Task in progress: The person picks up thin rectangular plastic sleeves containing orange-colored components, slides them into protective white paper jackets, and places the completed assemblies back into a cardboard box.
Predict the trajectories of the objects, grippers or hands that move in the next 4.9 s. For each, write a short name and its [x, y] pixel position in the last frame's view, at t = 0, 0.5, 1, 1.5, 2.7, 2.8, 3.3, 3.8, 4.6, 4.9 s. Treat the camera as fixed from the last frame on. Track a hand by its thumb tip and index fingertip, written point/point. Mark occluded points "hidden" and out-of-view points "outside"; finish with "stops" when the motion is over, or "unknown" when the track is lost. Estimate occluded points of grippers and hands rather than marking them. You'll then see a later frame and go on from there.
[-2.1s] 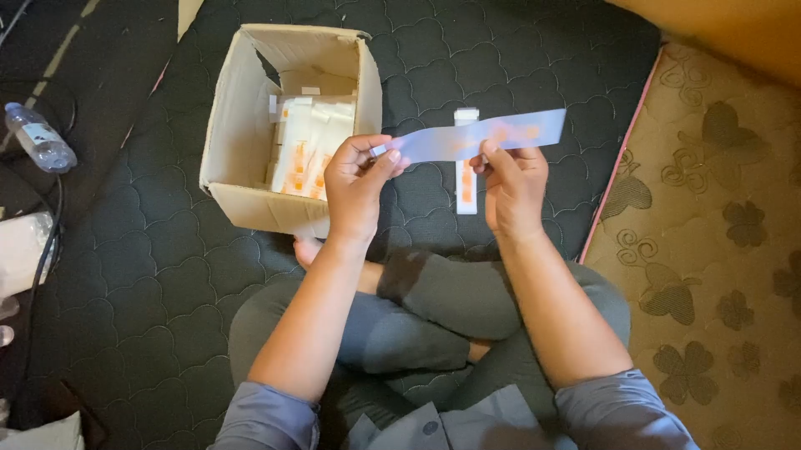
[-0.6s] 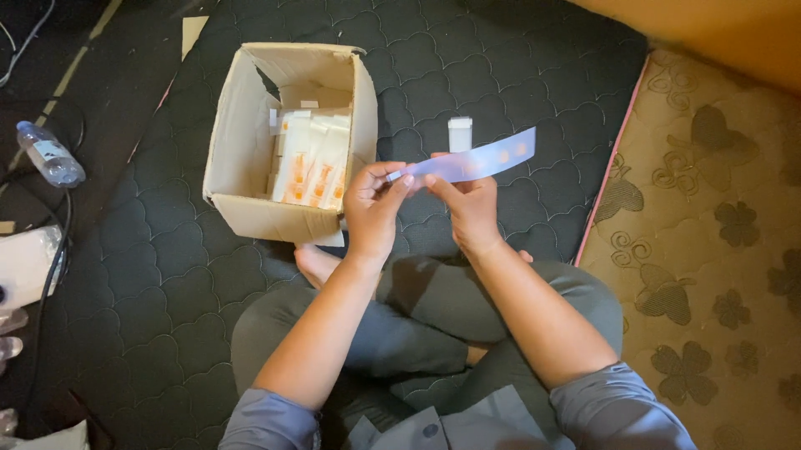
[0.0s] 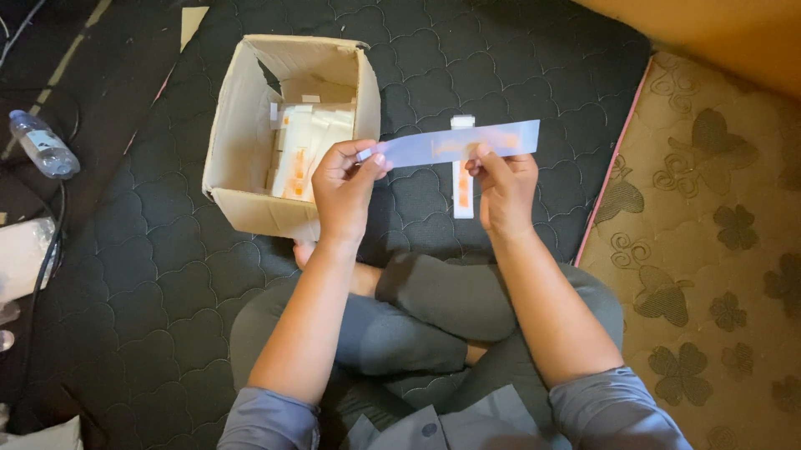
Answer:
translucent plastic sleeve with orange print: [451, 145] [433, 144] [431, 145] [426, 143] [358, 143] [357, 141] [368, 132] [395, 122] [418, 151] [413, 124]
left hand: [382, 158]/[373, 144] [369, 149]/[360, 134] [364, 147]/[355, 130] [359, 146]/[348, 129] [338, 137]/[338, 123] [343, 138]/[343, 124] [377, 145]/[371, 127] [415, 167]/[414, 146] [428, 172]/[432, 164] [422, 171]/[428, 161]
right hand: [479, 146]/[485, 144] [505, 135]/[507, 124] [500, 137]/[504, 123] [492, 137]/[498, 124] [424, 183]/[431, 175] [423, 183]/[431, 175] [420, 187]/[430, 180] [410, 196]/[422, 188] [418, 194]/[432, 192] [414, 196]/[427, 192]

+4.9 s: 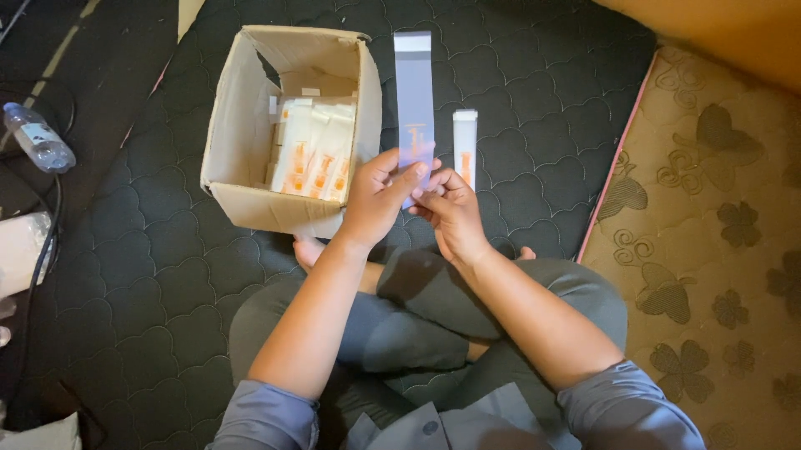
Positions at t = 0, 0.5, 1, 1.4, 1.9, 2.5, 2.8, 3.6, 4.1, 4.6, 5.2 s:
translucent plastic sleeve with orange print: [416, 117] [410, 118] [408, 138] [416, 125] [421, 118] [430, 113] [427, 102] [449, 89] [464, 155] stops
left hand: [425, 165]/[431, 155] [419, 163]/[427, 152] [411, 137]/[419, 121] [419, 111]/[429, 91] [415, 58]/[432, 59] [421, 5]/[435, 51] [435, 23]/[475, 8] [462, 6]/[464, 3] [462, 108]/[460, 95] [462, 119]/[457, 105] [455, 115]/[450, 104]
right hand: [415, 191]/[429, 187] [416, 191]/[428, 189] [410, 201]/[423, 200] [425, 197]/[422, 188] [431, 193]/[421, 181] [460, 172]/[449, 179] [446, 179]/[452, 155] [454, 172]/[461, 166] [473, 205]/[470, 198] [472, 202]/[475, 201] [480, 150]/[486, 153]

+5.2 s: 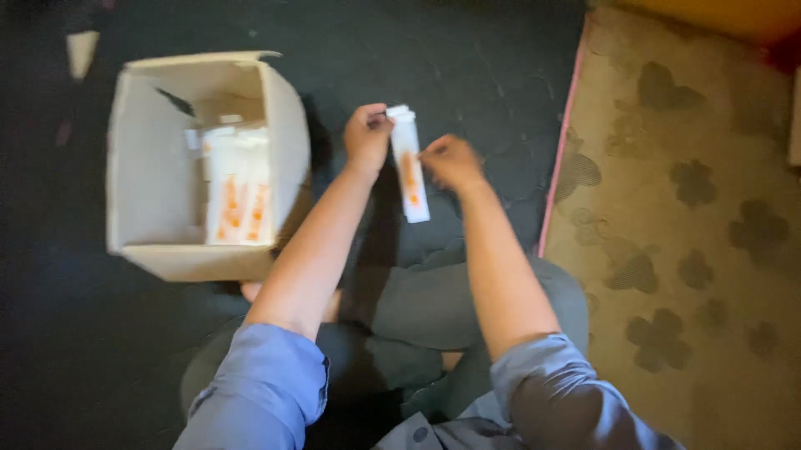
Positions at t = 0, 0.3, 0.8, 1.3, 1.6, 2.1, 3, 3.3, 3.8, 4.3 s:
translucent plastic sleeve with orange print: hidden hidden hidden hidden hidden [215, 176] [307, 161] [365, 177] [357, 169] [352, 166]
left hand: [393, 120]/[385, 109] [293, 99]/[277, 70] [181, 163]/[168, 145] [237, 193]/[233, 187] [222, 201]/[218, 194] [210, 191]/[214, 188] [307, 224]/[303, 208] [358, 226]/[354, 215] [356, 215]/[352, 204] [355, 217]/[346, 204]
right hand: [421, 157]/[428, 157] [418, 120]/[422, 108] [195, 147]/[191, 131] [238, 158]/[240, 153] [213, 178]/[247, 167] [235, 178]/[249, 177] [303, 151]/[317, 142] [368, 170]/[372, 165] [363, 156]/[362, 143] [361, 164]/[361, 148]

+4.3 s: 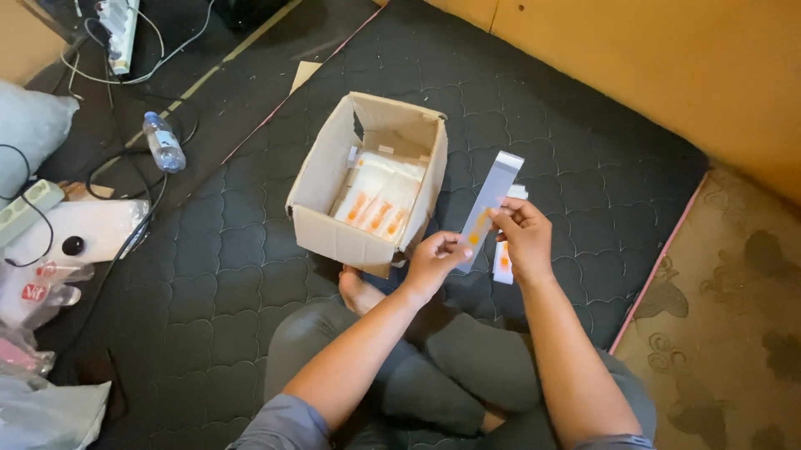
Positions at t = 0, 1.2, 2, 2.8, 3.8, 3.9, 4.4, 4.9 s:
translucent plastic sleeve with orange print: [486, 211] [500, 211] [482, 212] [460, 216] [436, 213] [437, 211] [442, 209] [456, 210]
left hand: [473, 251]/[464, 240] [471, 245]/[463, 243] [457, 229]/[458, 225] [452, 225]/[454, 218] [451, 224]/[453, 221] [446, 222]/[450, 216] [446, 221]/[451, 213] [454, 228]/[461, 221]
right hand: [494, 212]/[498, 200] [525, 203]/[531, 202] [513, 210]/[517, 207] [499, 214]/[504, 210] [492, 218]/[497, 214] [488, 224]/[493, 218] [465, 256]/[466, 251] [464, 253]/[465, 245]

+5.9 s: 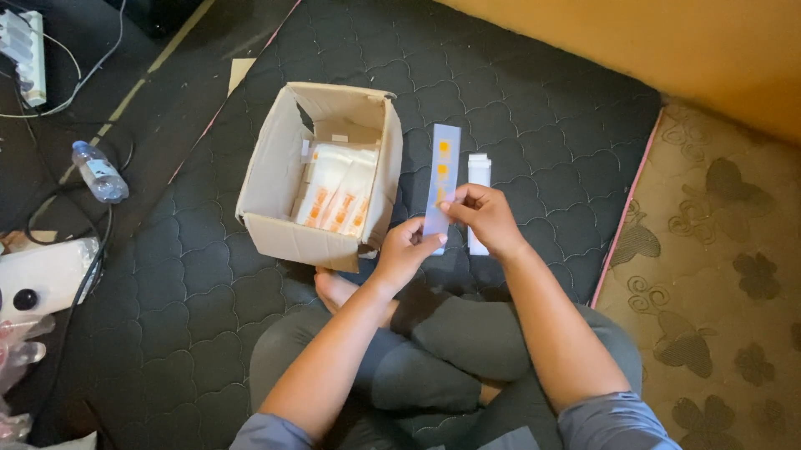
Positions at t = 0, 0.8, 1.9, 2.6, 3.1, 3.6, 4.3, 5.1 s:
translucent plastic sleeve with orange print: [442, 188] [464, 184] [457, 181] [427, 191] [407, 192] [411, 192] [403, 192] [416, 183]
left hand: [451, 236]/[445, 233] [447, 236]/[443, 238] [429, 221]/[428, 215] [409, 206]/[417, 204] [400, 203]/[411, 203] [401, 204]/[413, 208] [391, 200]/[401, 205] [357, 200]/[368, 186]
right hand: [440, 206]/[445, 206] [468, 184]/[470, 184] [487, 172]/[489, 169] [471, 180]/[472, 178] [474, 180]/[473, 178] [473, 181]/[473, 178] [469, 185]/[470, 177] [485, 181]/[488, 169]

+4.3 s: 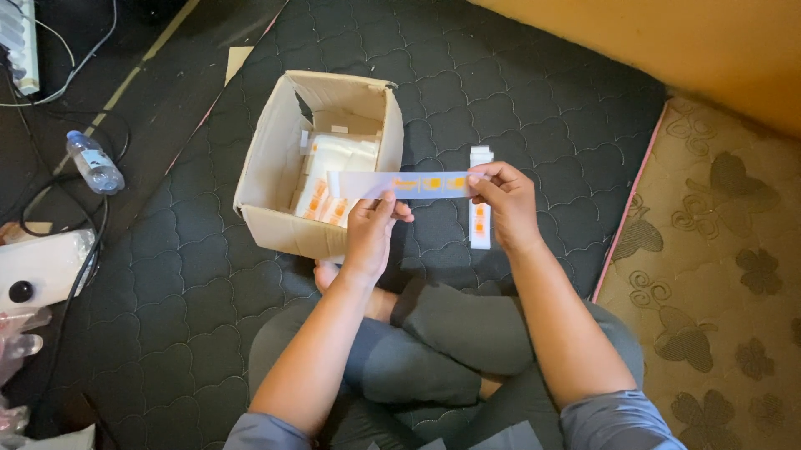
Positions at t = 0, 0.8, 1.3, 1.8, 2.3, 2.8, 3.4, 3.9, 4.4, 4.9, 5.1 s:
translucent plastic sleeve with orange print: [404, 185] [417, 176] [421, 182] [417, 178] [406, 188] [395, 187] [386, 186] [383, 190] [422, 182] [446, 188] [453, 177]
left hand: [392, 193]/[402, 199] [357, 193]/[368, 179] [372, 188]/[354, 174] [369, 188]/[353, 175] [377, 192]/[366, 183] [383, 194]/[372, 179] [390, 196]/[376, 181] [404, 201]/[390, 183] [415, 213]/[406, 180] [431, 221]/[429, 203] [444, 230]/[439, 217]
right hand: [471, 178]/[472, 170] [488, 174]/[490, 162] [483, 175]/[491, 165] [479, 179]/[485, 165] [465, 187]/[470, 176] [455, 193]/[460, 184] [446, 197]/[453, 190] [439, 207]/[443, 200] [433, 226]/[431, 214] [443, 202]/[446, 197] [448, 196]/[453, 192]

